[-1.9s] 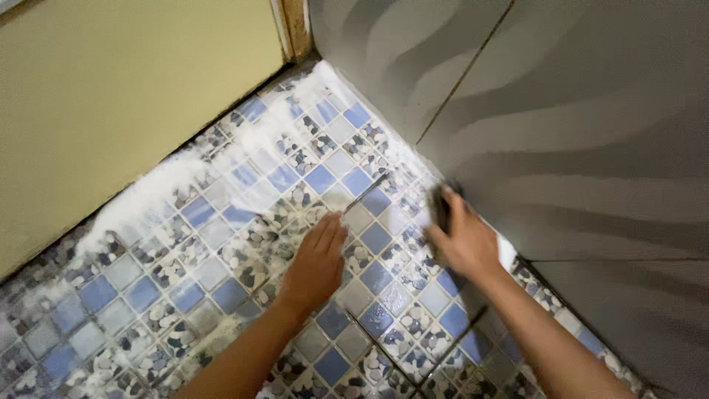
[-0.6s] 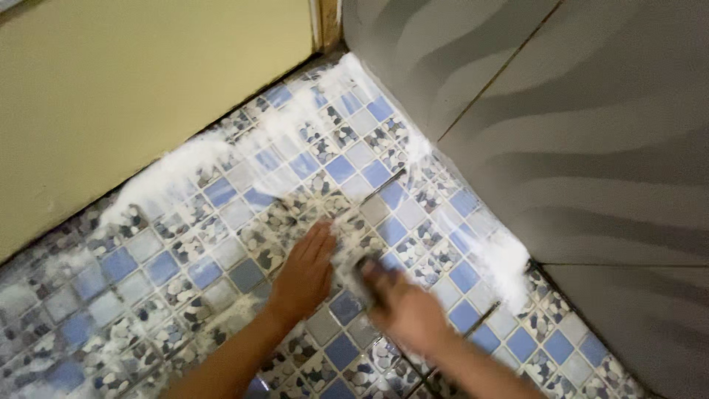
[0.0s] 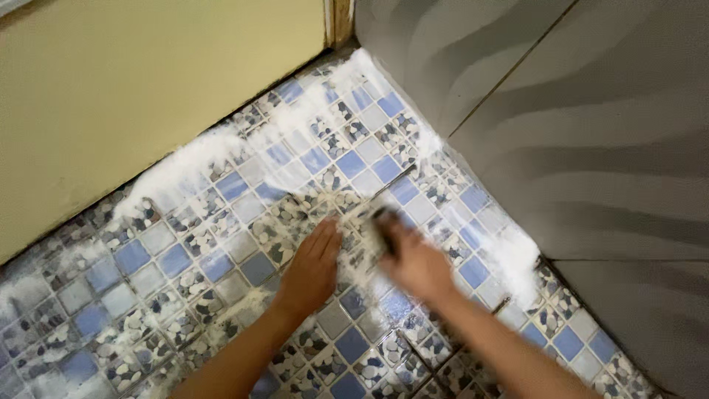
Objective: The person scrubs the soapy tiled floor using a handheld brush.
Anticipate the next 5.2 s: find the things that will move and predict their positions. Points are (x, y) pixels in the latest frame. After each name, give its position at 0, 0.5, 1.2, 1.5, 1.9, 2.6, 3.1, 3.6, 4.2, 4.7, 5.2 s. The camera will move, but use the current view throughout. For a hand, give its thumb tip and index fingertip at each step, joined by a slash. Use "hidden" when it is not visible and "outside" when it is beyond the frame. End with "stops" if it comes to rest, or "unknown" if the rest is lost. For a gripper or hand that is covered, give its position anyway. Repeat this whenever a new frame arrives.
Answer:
black scrub brush: (387, 232) (361, 268) (413, 230) (403, 238) (442, 184) (395, 176) (424, 157) (437, 168) (420, 182) (439, 169) (440, 164)
left hand: (331, 258)/(337, 231) (337, 262)/(339, 234) (335, 264)/(341, 238) (335, 267)/(340, 238) (336, 268)/(340, 238) (324, 267)/(325, 238) (307, 273)/(308, 244) (344, 258)/(347, 231) (350, 251)/(349, 223) stops
right hand: (386, 256)/(394, 216) (357, 285)/(361, 240) (402, 251)/(421, 219) (393, 261)/(409, 219) (418, 209)/(439, 180) (378, 202)/(394, 166) (398, 180)/(421, 152) (415, 191)/(435, 161) (404, 205)/(422, 171) (417, 188)/(437, 152) (419, 187)/(440, 152)

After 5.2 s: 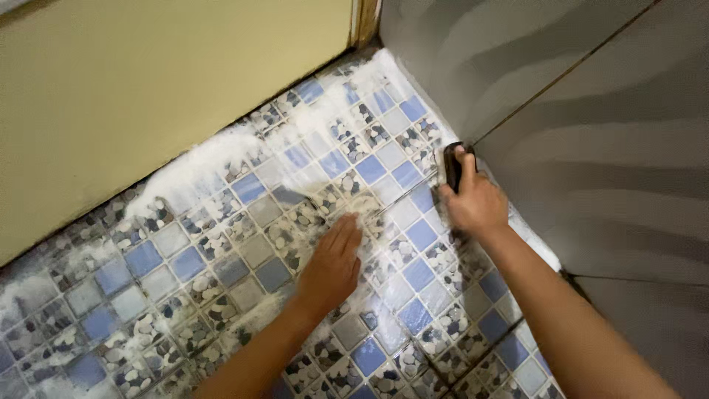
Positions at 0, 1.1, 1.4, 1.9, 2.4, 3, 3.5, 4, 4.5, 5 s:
black scrub brush: (456, 170) (417, 258) (465, 239) (507, 229) (508, 228) (516, 221) (483, 240) (439, 289) (480, 184) (475, 175)
left hand: (356, 257)/(357, 227) (342, 290)/(352, 259) (348, 292)/(360, 262) (378, 286)/(388, 259) (397, 282)/(408, 252) (402, 277)/(410, 247) (399, 276)/(409, 245) (399, 276)/(410, 245) (403, 272)/(415, 243) (403, 266)/(416, 237)
right hand: (434, 192)/(456, 157) (408, 279)/(429, 248) (445, 260)/(471, 225) (482, 247)/(512, 221) (484, 246)/(511, 217) (492, 239)/(521, 209) (470, 259)/(492, 229) (432, 301)/(447, 268) (464, 207)/(483, 169) (462, 202)/(479, 166)

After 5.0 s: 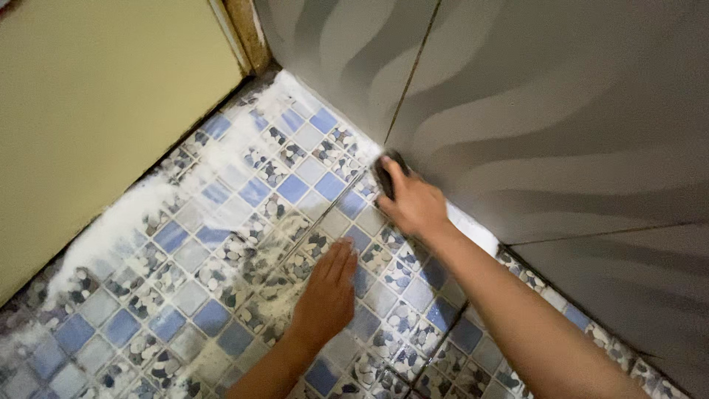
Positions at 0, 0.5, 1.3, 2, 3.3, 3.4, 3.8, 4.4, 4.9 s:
black scrub brush: (391, 176) (424, 209) (375, 171) (383, 175) (364, 212) (326, 264) (335, 229) (354, 241) (294, 338)
left hand: (344, 283)/(349, 251) (352, 272)/(353, 241) (358, 269)/(358, 237) (360, 266)/(357, 236) (284, 369)/(278, 330) (274, 378)/(264, 337) (248, 396)/(235, 360) outside/(216, 393) outside
right hand: (384, 205)/(393, 166) (416, 230)/(427, 190) (369, 197)/(377, 157) (377, 203)/(385, 162) (349, 241)/(361, 200) (321, 293)/(325, 248) (316, 261)/(325, 217) (329, 273)/(342, 237) (295, 367)/(294, 323)

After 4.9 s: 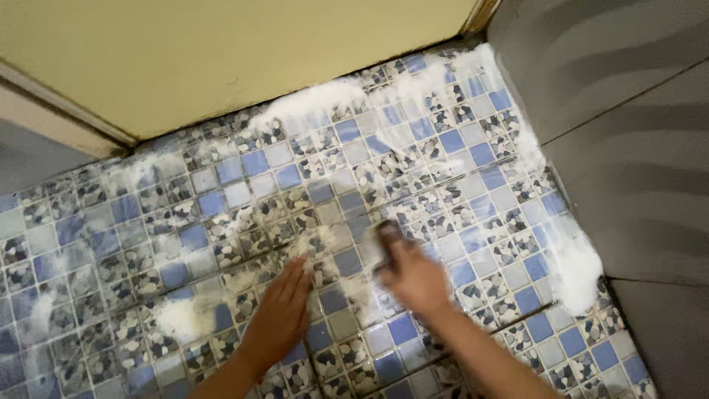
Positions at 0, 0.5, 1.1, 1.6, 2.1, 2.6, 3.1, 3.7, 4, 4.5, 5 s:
black scrub brush: (390, 247) (364, 271) (381, 291) (444, 254) (520, 231) (520, 235) (471, 250) (468, 251) (433, 264) (510, 245) (493, 243)
left hand: (307, 304)/(306, 267) (343, 298)/(339, 262) (352, 293)/(355, 259) (372, 287)/(376, 255) (382, 282)/(387, 250) (380, 281)/(386, 251) (373, 283)/(378, 253) (377, 281)/(382, 251) stops
right hand: (382, 268)/(395, 236) (361, 287)/(378, 257) (377, 307)/(393, 274) (433, 264)/(457, 236) (488, 239)/(513, 221) (487, 237)/(523, 220) (452, 258)/(481, 238) (448, 261)/(477, 250) (419, 273)/(449, 250) (481, 245)/(516, 235) (465, 248)/(495, 246)

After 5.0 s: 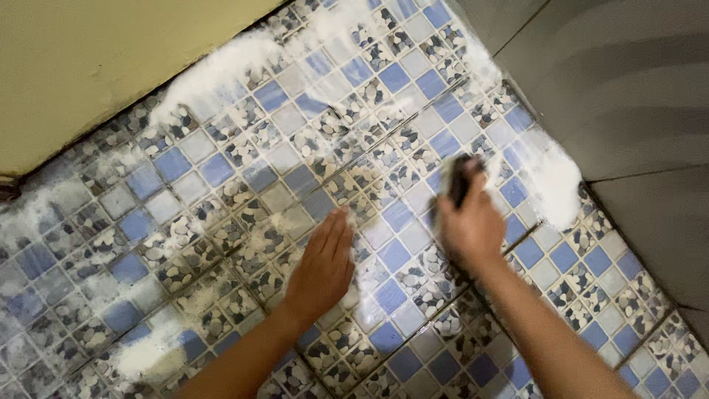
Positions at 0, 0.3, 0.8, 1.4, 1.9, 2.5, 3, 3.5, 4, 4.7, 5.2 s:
black scrub brush: (462, 185) (405, 265) (389, 201) (396, 191) (360, 140) (365, 146) (398, 213) (397, 250) (436, 224) (481, 222) (417, 146)
left hand: (349, 256)/(347, 224) (352, 258)/(348, 223) (352, 255)/(350, 223) (356, 251)/(352, 219) (359, 248)/(353, 218) (358, 250)/(350, 220) (351, 253)/(340, 219) (346, 251)/(337, 219) (348, 249)/(339, 216) (374, 216)/(364, 183) (365, 220)/(355, 188)
right hand: (433, 199)/(465, 187) (398, 268)/(419, 238) (380, 225)/(392, 178) (386, 220)/(392, 172) (352, 171)/(359, 121) (356, 177)/(370, 131) (384, 231)/(401, 190) (380, 266)/(395, 219) (405, 237)/(429, 191) (453, 231)/(486, 197) (398, 172)/(421, 126)

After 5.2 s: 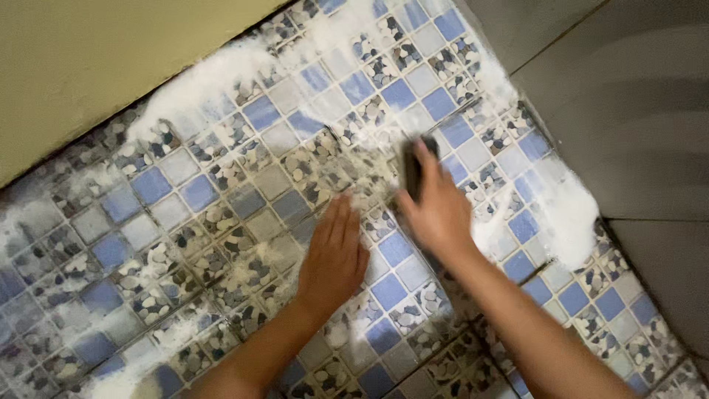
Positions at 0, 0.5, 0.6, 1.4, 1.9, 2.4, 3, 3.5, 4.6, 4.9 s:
black scrub brush: (419, 168) (360, 144) (366, 154) (383, 263) (308, 184) (306, 204) (318, 226) (362, 287) (351, 178) (280, 223)
left hand: (360, 241)/(352, 208) (337, 266)/(326, 227) (332, 269)/(323, 230) (301, 282)/(294, 249) (299, 287)/(288, 254) (296, 290)/(282, 256) (295, 293)/(282, 258) (290, 292)/(276, 259) (237, 316)/(220, 287) (236, 316)/(218, 287)
right hand: (397, 194)/(424, 147) (347, 179)/(370, 131) (354, 188)/(375, 138) (364, 286)/(389, 236) (299, 220)/(314, 168) (292, 229)/(305, 181) (302, 251)/(318, 201) (344, 308)/(352, 253) (333, 203)/(354, 159) (265, 250)/(279, 201)

